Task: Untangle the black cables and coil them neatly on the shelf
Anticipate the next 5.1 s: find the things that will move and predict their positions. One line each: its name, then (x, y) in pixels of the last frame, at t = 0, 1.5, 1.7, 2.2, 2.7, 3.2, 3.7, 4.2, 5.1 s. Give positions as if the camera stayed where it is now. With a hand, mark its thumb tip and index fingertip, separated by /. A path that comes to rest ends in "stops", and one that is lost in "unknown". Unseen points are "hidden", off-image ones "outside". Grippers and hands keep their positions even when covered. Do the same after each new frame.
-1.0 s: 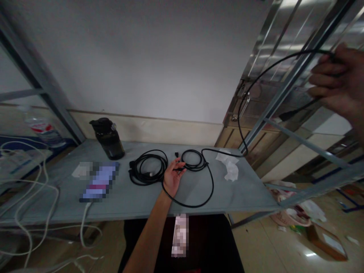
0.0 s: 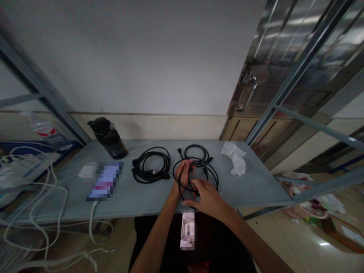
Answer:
black cable: (195, 180) (190, 181) (186, 168) (179, 147) (183, 149) (179, 148) (180, 148) (182, 150) (185, 153)
left hand: (189, 162)/(193, 162) (187, 164)/(188, 157) (182, 149)/(183, 150) (168, 134)/(169, 141) (172, 141)/(171, 148) (163, 141)/(168, 141) (165, 141)/(169, 141) (173, 143)/(174, 143) (174, 143)/(176, 143)
right hand: (183, 205)/(190, 188) (185, 206)/(189, 200) (185, 190)/(189, 190) (174, 169)/(182, 163) (188, 151)/(190, 156) (192, 144)/(192, 146) (192, 143)/(190, 147) (195, 140)/(191, 142) (189, 146)/(191, 151)

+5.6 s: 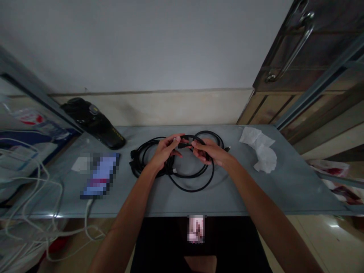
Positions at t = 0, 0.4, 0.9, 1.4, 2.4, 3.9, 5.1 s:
black cable: (191, 162) (193, 160) (194, 164) (193, 164) (194, 164) (195, 165) (198, 158)
left hand: (182, 138)/(185, 135) (187, 141)/(188, 136) (186, 140)/(191, 141) (184, 137)/(188, 142) (186, 143)/(187, 143) (181, 134)/(193, 142) (184, 137)/(188, 135)
right hand: (192, 142)/(195, 151) (192, 141)/(193, 143) (191, 143)/(194, 147) (189, 143)/(191, 142) (193, 136)/(197, 142) (190, 145)/(190, 147) (201, 130)/(205, 131)

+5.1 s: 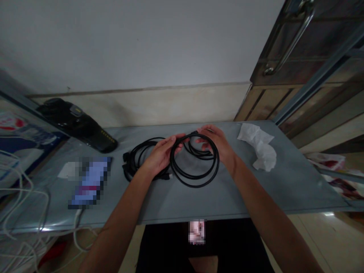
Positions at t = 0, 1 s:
black cable: (195, 160) (147, 162)
left hand: (179, 137)/(184, 136) (132, 142)/(136, 145)
right hand: (197, 130)/(202, 131) (156, 141)/(156, 142)

